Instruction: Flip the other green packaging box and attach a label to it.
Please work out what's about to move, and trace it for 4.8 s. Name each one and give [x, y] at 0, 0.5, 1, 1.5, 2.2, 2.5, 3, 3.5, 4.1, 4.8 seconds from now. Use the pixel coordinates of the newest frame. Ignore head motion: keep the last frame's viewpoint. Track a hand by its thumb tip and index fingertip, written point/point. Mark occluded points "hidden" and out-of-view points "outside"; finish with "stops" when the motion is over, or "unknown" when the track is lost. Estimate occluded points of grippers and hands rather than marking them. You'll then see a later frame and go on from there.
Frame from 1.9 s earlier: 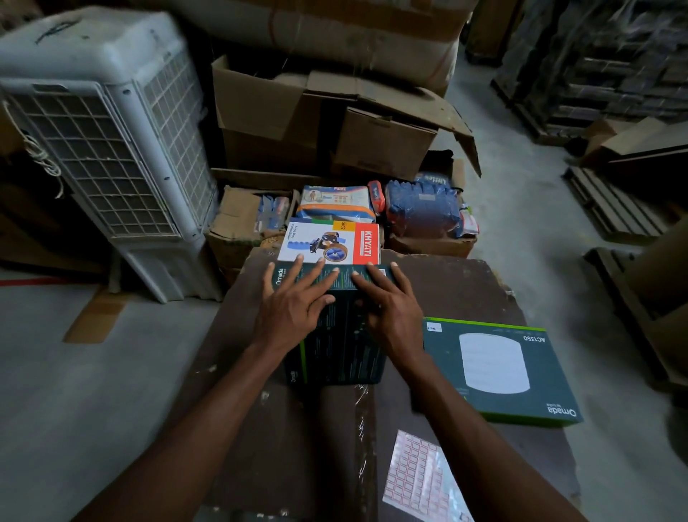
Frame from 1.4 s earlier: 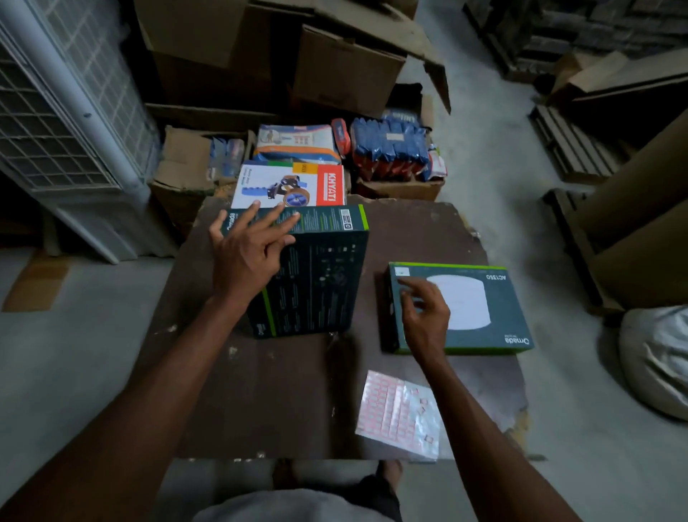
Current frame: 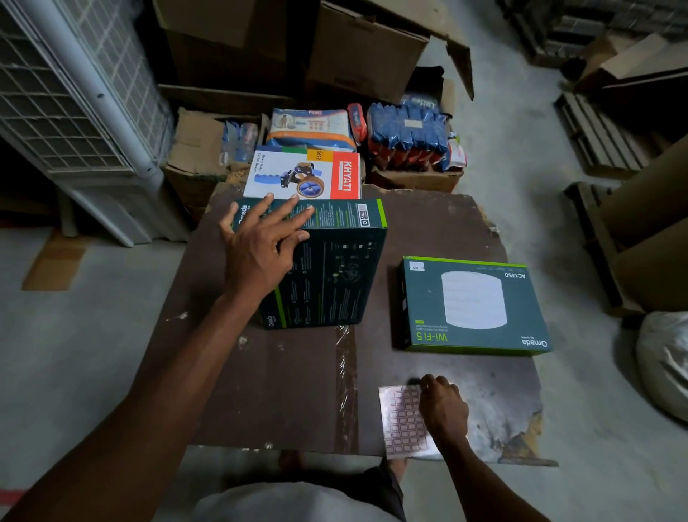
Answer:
sheet of red-and-white labels: [415, 422] [435, 425] [439, 428] [441, 427] [438, 431] [437, 430] [425, 435] stops
small sticker label: hidden hidden hidden hidden hidden hidden [444, 362] [361, 267] [333, 230] [311, 238]
right hand: [430, 389]/[422, 384] [431, 390]/[422, 390] [437, 398]/[426, 396] [432, 393]/[425, 393] [437, 394]/[438, 398] [449, 398]/[431, 394] [441, 363]/[440, 359] [371, 272]/[364, 270] [336, 233]/[335, 231] [315, 240]/[318, 237]

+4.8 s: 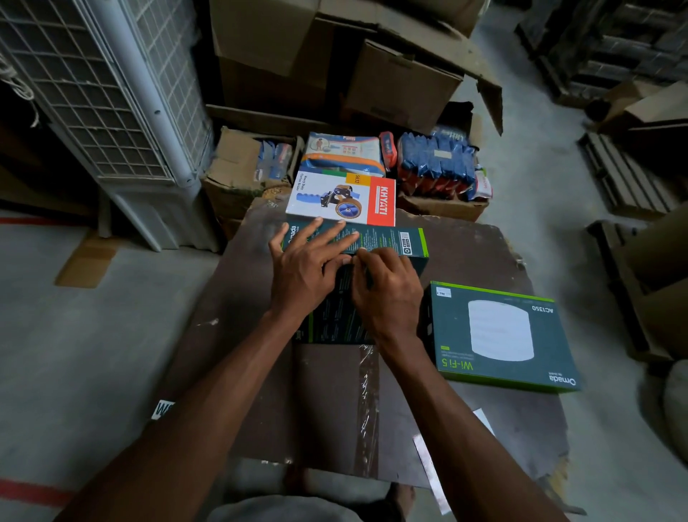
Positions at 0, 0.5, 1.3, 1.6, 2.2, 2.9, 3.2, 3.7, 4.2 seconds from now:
right hand: [360, 259]/[363, 256] [363, 249]/[365, 248] [363, 253]/[361, 244] [361, 259]/[363, 237] [366, 239]/[377, 245] [362, 260]/[363, 249] [369, 264]/[362, 244] [358, 259]/[364, 248] [387, 241]/[386, 238]

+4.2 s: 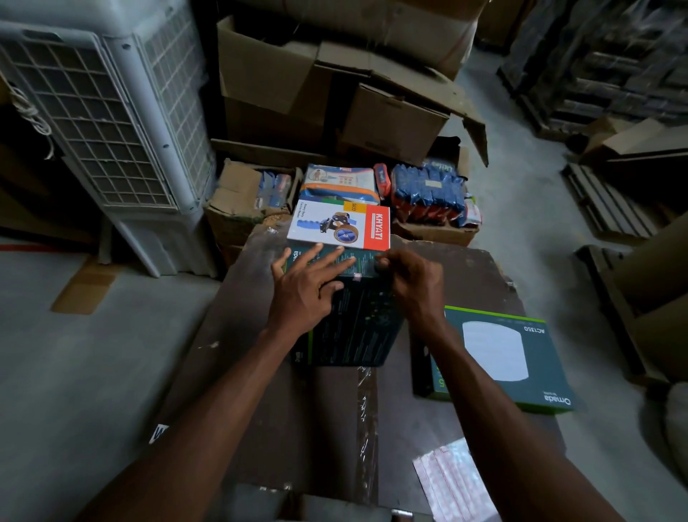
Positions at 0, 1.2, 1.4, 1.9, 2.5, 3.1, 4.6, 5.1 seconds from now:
green Omada Wi-Fi box: [346, 307] [350, 307] [344, 307] [349, 298] [336, 327] [342, 337] [331, 308] [338, 307]
left hand: [338, 282]/[348, 255] [331, 284]/[335, 250] [321, 313]/[295, 275] [307, 303]/[287, 286] [331, 326]/[342, 289] [320, 332]/[315, 288] [314, 290]/[312, 247] [328, 272]/[328, 242]
right hand: [383, 263]/[382, 260] [364, 291]/[366, 244] [368, 296]/[361, 247] [399, 288]/[400, 244] [384, 342]/[417, 302] [365, 335]/[352, 299] [364, 320]/[378, 280] [365, 296]/[359, 259]

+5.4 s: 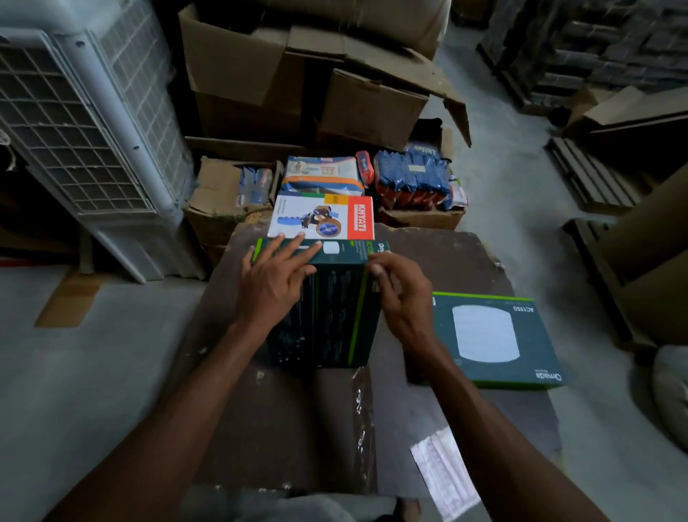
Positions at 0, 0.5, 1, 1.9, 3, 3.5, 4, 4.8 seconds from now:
sheet of red-and-white labels: [449, 471] [449, 471] [482, 453] [445, 476] stops
small sticker label: hidden hidden hidden [461, 397] [320, 268] [318, 269] [320, 272] hidden
left hand: [309, 265]/[315, 242] [309, 264]/[314, 241] [307, 268]/[312, 245] [308, 272]/[313, 248] [307, 269]/[311, 246] [307, 268]/[310, 244] [302, 273]/[311, 244] [302, 278]/[309, 251]
right hand: [377, 266]/[371, 263] [490, 420]/[478, 398] [469, 440]/[469, 442] [460, 393]/[466, 395] [318, 278]/[326, 273] [321, 270]/[324, 267] [322, 272]/[323, 256] [323, 285]/[321, 244]

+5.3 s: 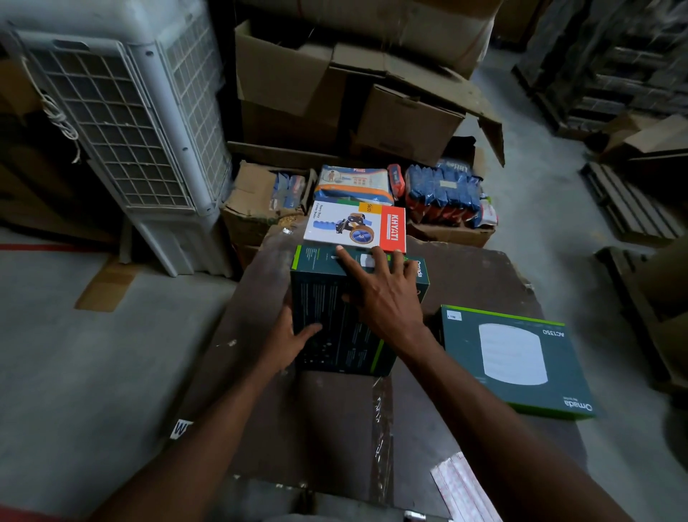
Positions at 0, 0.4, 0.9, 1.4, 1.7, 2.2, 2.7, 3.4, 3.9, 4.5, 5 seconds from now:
green Omada Wi-Fi box: [351, 309] [354, 310] [332, 314] [346, 332] [342, 333] [344, 351] [336, 386] [337, 400] [385, 368] [520, 343] [539, 346]
left hand: [322, 326]/[308, 301] [317, 333]/[303, 312] [326, 307]/[333, 272] [343, 333]/[355, 298] [349, 327]/[341, 292] [309, 312]/[292, 334] [289, 356]/[290, 349] [297, 391]/[283, 358] [338, 370]/[324, 326] [477, 345]/[461, 303] [506, 348]/[490, 311]
right hand: [342, 295]/[346, 243] [350, 285]/[348, 243] [398, 333]/[415, 282] [404, 315]/[418, 291] [404, 295]/[412, 308] [408, 331]/[416, 345] [405, 376]/[406, 387] [382, 403]/[397, 373] [433, 370]/[451, 334] [566, 348]/[583, 316] [579, 353]/[588, 327]

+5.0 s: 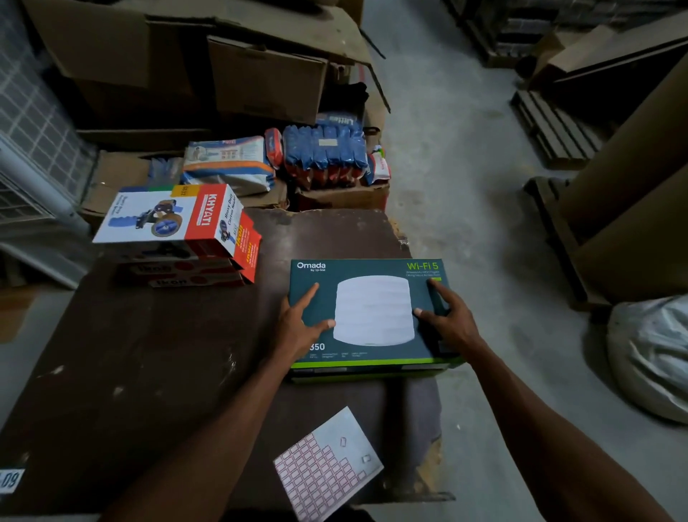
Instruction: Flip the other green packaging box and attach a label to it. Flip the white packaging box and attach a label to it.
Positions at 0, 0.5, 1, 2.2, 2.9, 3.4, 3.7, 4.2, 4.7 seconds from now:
left hand: [333, 323]/[317, 286] [331, 330]/[317, 296] [327, 323]/[316, 291] [328, 321]/[314, 291] [249, 357]/[230, 331] [162, 328]/[147, 306] [180, 265]/[168, 250] [181, 258]/[180, 244] [178, 264]/[154, 259]
right hand: [411, 314]/[428, 283] [410, 320]/[426, 291] [411, 318]/[425, 290] [409, 316]/[424, 288] [301, 355]/[293, 326] [172, 292]/[175, 272] [173, 210]/[184, 192] [189, 213]/[202, 186] [191, 229]/[206, 207]

